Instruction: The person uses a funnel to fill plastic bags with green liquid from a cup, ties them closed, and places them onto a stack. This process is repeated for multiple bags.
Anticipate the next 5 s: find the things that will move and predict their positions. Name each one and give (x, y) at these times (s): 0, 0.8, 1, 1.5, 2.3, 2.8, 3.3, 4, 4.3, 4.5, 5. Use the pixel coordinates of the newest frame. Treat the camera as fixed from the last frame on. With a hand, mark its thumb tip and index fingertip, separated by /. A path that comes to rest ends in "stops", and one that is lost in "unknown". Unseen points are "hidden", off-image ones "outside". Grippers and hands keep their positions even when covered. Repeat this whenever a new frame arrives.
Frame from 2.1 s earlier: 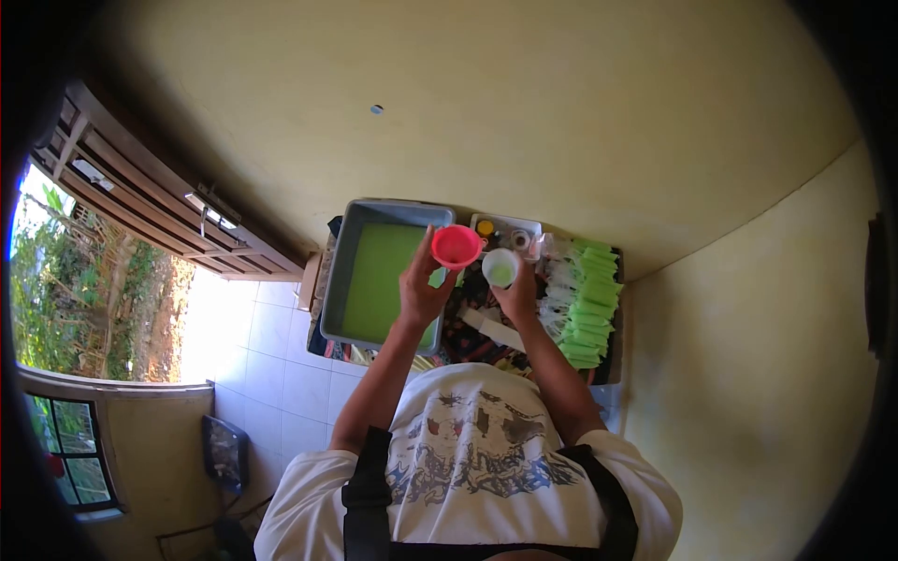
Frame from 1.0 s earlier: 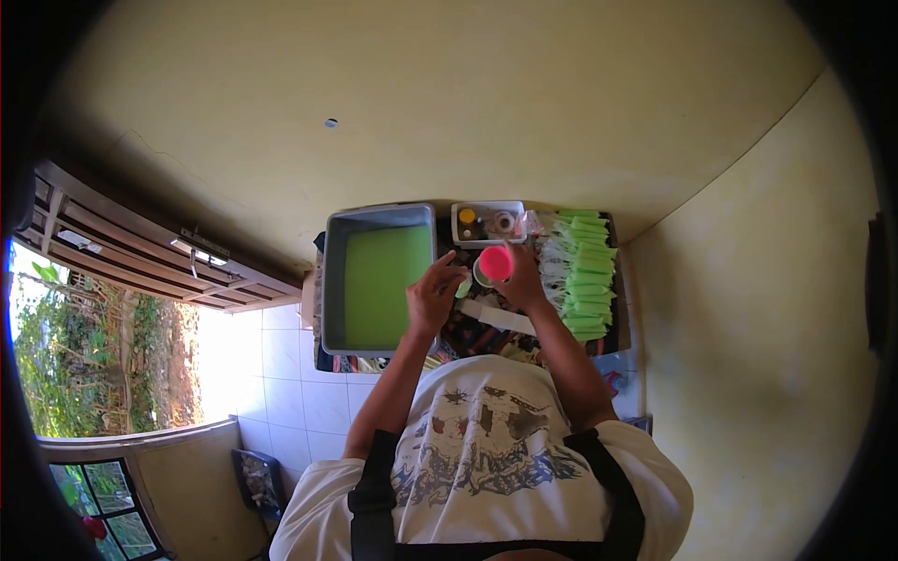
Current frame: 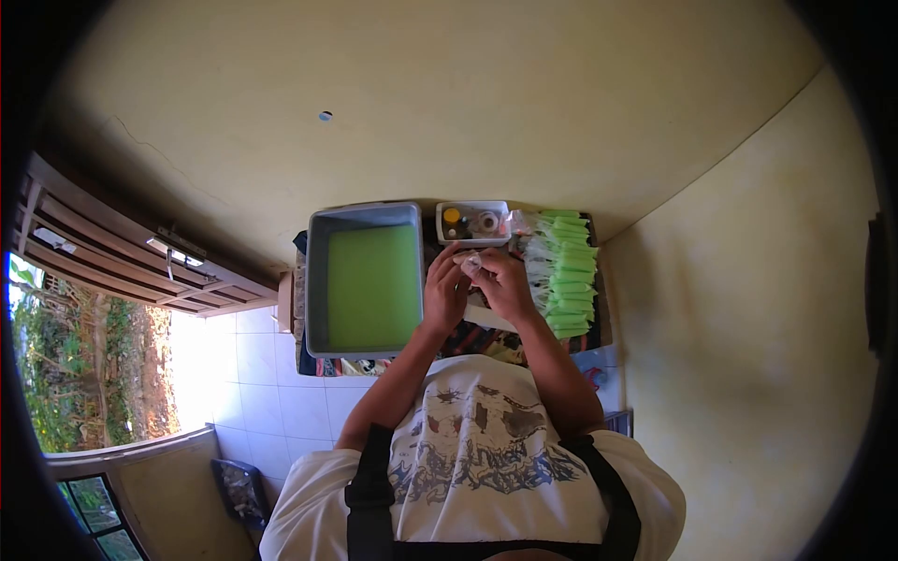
narrow clear plastic bag: (467, 266) (469, 278) (469, 280) (477, 270) (478, 292) (492, 275) (507, 294) (492, 285) (488, 283) (485, 281) (480, 295)
left hand: (471, 275)/(472, 255) (464, 281)/(470, 270) (463, 282)/(472, 270) (480, 283)/(480, 259) (471, 285)/(478, 285) (488, 291)/(485, 293) (509, 284)/(506, 278) (499, 282)/(495, 278) (493, 280)/(491, 273) (486, 281)/(486, 272) (477, 289)/(483, 295)
right hand: (468, 265)/(462, 257) (475, 269)/(472, 267) (479, 270)/(477, 265) (485, 256)/(482, 249) (497, 311)/(490, 310) (502, 273)/(502, 266) (505, 277)/(500, 276) (503, 281)/(506, 272) (497, 281)/(500, 272) (493, 285)/(494, 281) (488, 295)/(489, 288)

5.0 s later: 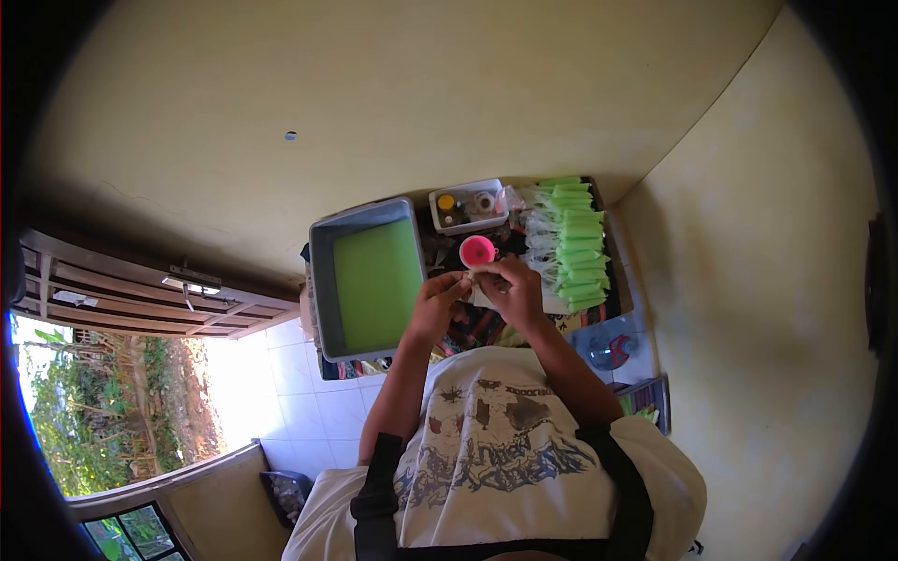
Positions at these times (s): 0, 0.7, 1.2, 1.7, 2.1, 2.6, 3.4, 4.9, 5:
narrow clear plastic bag: (469, 282) (450, 293) (451, 289) (500, 279) (566, 268) (578, 263) hidden hidden hidden
narrow clear plastic bag: hidden hidden hidden hidden hidden hidden (486, 294) (477, 287) (470, 280)
left hand: (465, 276)/(473, 281) (440, 287)/(436, 278) (445, 296)/(444, 289) (502, 288)/(503, 282) (561, 262)/(560, 262) (553, 265)/(550, 261) (461, 300)/(462, 292) (458, 272)/(473, 276) (459, 266)/(468, 269)
right hand: (477, 281)/(476, 273) (454, 286)/(453, 290) (452, 277)/(452, 281) (507, 273)/(502, 263) (566, 249)/(564, 239) (588, 271)/(586, 253) (506, 309)/(500, 293) (487, 298)/(487, 293) (493, 309)/(493, 303)

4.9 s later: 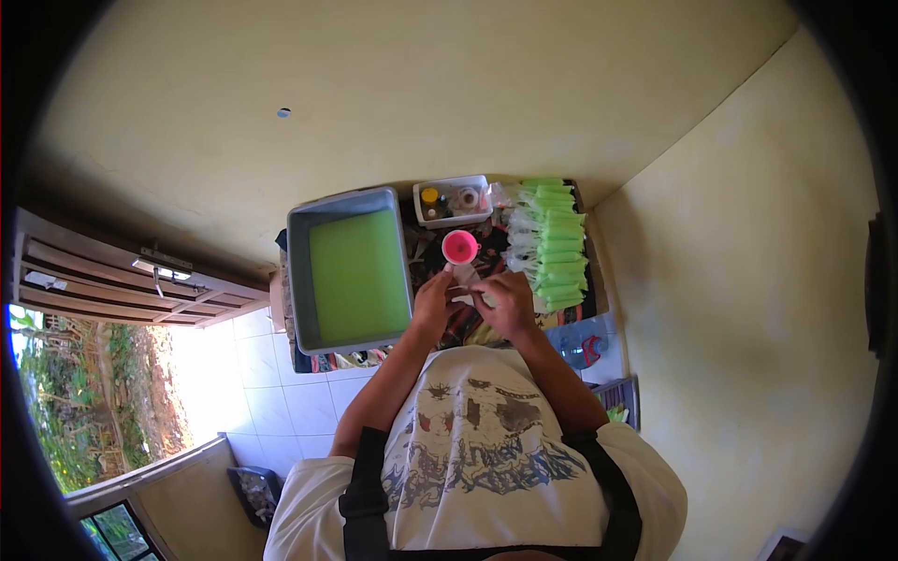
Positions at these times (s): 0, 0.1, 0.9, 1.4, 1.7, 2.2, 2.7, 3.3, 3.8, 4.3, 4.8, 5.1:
pink plastic funnel: (460, 247) (460, 247) (460, 247) (462, 248) (462, 245) (444, 228) (418, 252) (404, 269) (347, 299) (292, 305) (282, 305) (301, 294)
translucent white plastic cup: (460, 249) (460, 249) (460, 249) (460, 249) (460, 249) (460, 249) (460, 249) (460, 249) (453, 246) (363, 256) (337, 285) (340, 256)
narrow clear plastic bag: (464, 282) (457, 275) (466, 278) (445, 281) (434, 278) (424, 272) (418, 285) (402, 303) (372, 335) (312, 340) (301, 339) (325, 321)
left hand: (446, 265)/(459, 271) (447, 260)/(454, 263) (463, 294)/(458, 286) (441, 287)/(437, 283) (432, 283)/(428, 282) (424, 274)/(420, 271) (422, 281)/(413, 270) (414, 293)/(393, 265) (360, 314)/(331, 298) (305, 319)/(274, 305) (296, 318)/(263, 306) (312, 310)/(280, 291)
right hand: (475, 293)/(476, 288) (479, 304)/(481, 298) (460, 285)/(457, 263) (472, 268)/(469, 255) (470, 257)/(472, 251) (466, 246)/(469, 240) (437, 273)/(432, 263) (419, 294)/(408, 281) (446, 263)/(461, 225) (367, 256)/(349, 242) (346, 298)/(331, 266) (346, 278)/(344, 228)

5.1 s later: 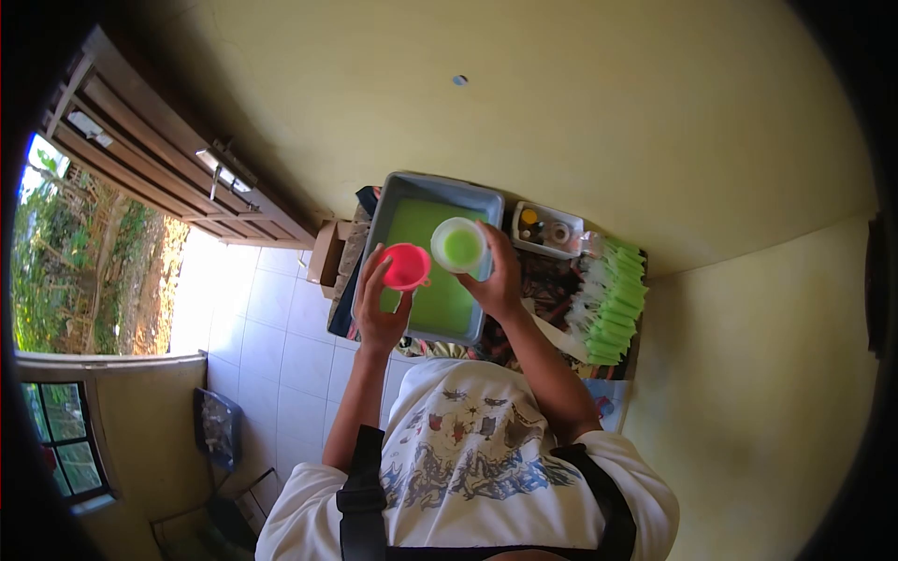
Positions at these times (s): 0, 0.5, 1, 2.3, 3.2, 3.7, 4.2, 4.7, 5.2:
pink plastic funnel: (404, 266) (532, 258) (562, 253) (537, 240) (574, 266) (547, 282) stops
translucent white plastic cup: (459, 245) (580, 247) (618, 240) (569, 253) (564, 290) hidden hidden hidden hidden
narrow clear plastic bag: (425, 304) (510, 290) (550, 282) (525, 275) (545, 301) (548, 297) (564, 292) (569, 306) (576, 323)
left hand: (408, 286)/(390, 256) (527, 283)/(537, 246) (563, 273)/(575, 232) (536, 264)/(538, 219) (539, 292)/(534, 259) (551, 288)/(555, 267) (557, 301)/(568, 287) (550, 304)/(558, 295) (565, 310)/(577, 324)
right hand: (456, 269)/(479, 222) (587, 270)/(599, 225) (628, 259)/(627, 224) (556, 268)/(592, 237) (563, 286)/(596, 246) (536, 303)/(544, 284) (565, 295)/(563, 284) (595, 307)/(592, 302) (583, 324)/(581, 316)

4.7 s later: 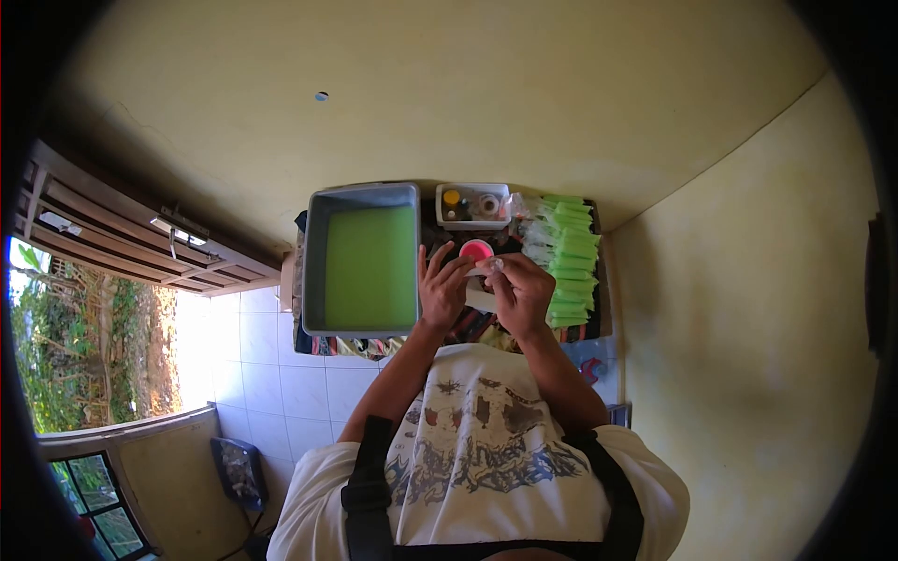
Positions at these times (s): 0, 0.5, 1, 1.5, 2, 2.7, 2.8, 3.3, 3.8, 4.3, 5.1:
narrow clear plastic bag: (476, 271) (491, 286) (494, 303) (496, 264) (495, 259) (486, 279) (490, 277) (497, 258) (497, 270) (494, 264) (461, 274)
left hand: (468, 274)/(471, 263) (483, 276)/(500, 287) (477, 282)/(486, 284) (492, 272)/(480, 276) (482, 251)/(477, 271) (474, 263)/(485, 274) (473, 263)/(485, 271) (490, 263)/(482, 267) (498, 267)/(490, 269) (497, 262)/(492, 254) (458, 264)/(449, 259)
right hand: (489, 263)/(484, 259) (492, 285)/(487, 277) (510, 319)/(505, 314) (492, 249)/(495, 246) (487, 299)/(506, 269) (490, 316)/(489, 304) (497, 310)/(496, 295) (502, 249)/(503, 232) (490, 275)/(490, 255) (500, 261)/(502, 255) (472, 266)/(472, 255)

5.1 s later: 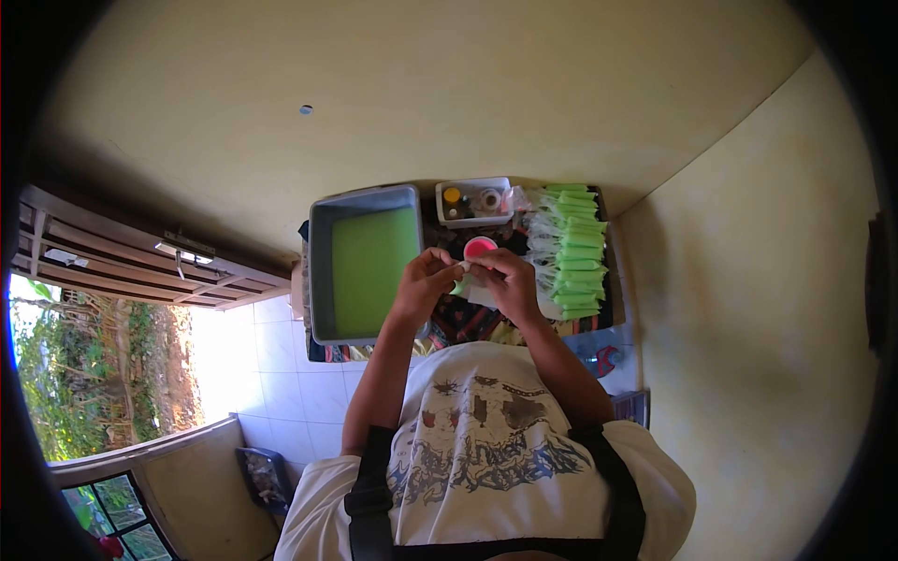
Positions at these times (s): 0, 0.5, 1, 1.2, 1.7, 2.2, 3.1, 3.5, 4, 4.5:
narrow clear plastic bag: (462, 278) (440, 271) (428, 271) (427, 274) (450, 273) (541, 257) hidden hidden hidden hidden
narrow clear plastic bag: hidden hidden hidden hidden hidden hidden (507, 290) (468, 288) (469, 288) (457, 275)
left hand: (458, 268)/(448, 263) (432, 272)/(428, 265) (420, 276)/(420, 269) (419, 278)/(419, 274) (436, 283)/(439, 277) (526, 254)/(527, 249) (484, 273)/(486, 264) (441, 287)/(445, 281) (445, 301)/(446, 295) (447, 261)/(451, 262)
right hand: (472, 268)/(471, 257) (449, 263)/(449, 261) (431, 263)/(431, 262) (435, 260)/(437, 260) (477, 241)/(478, 239) (547, 271)/(551, 250) (527, 294)/(523, 279) (479, 308)/(479, 299) (484, 291)/(489, 286) (469, 315)/(472, 305)

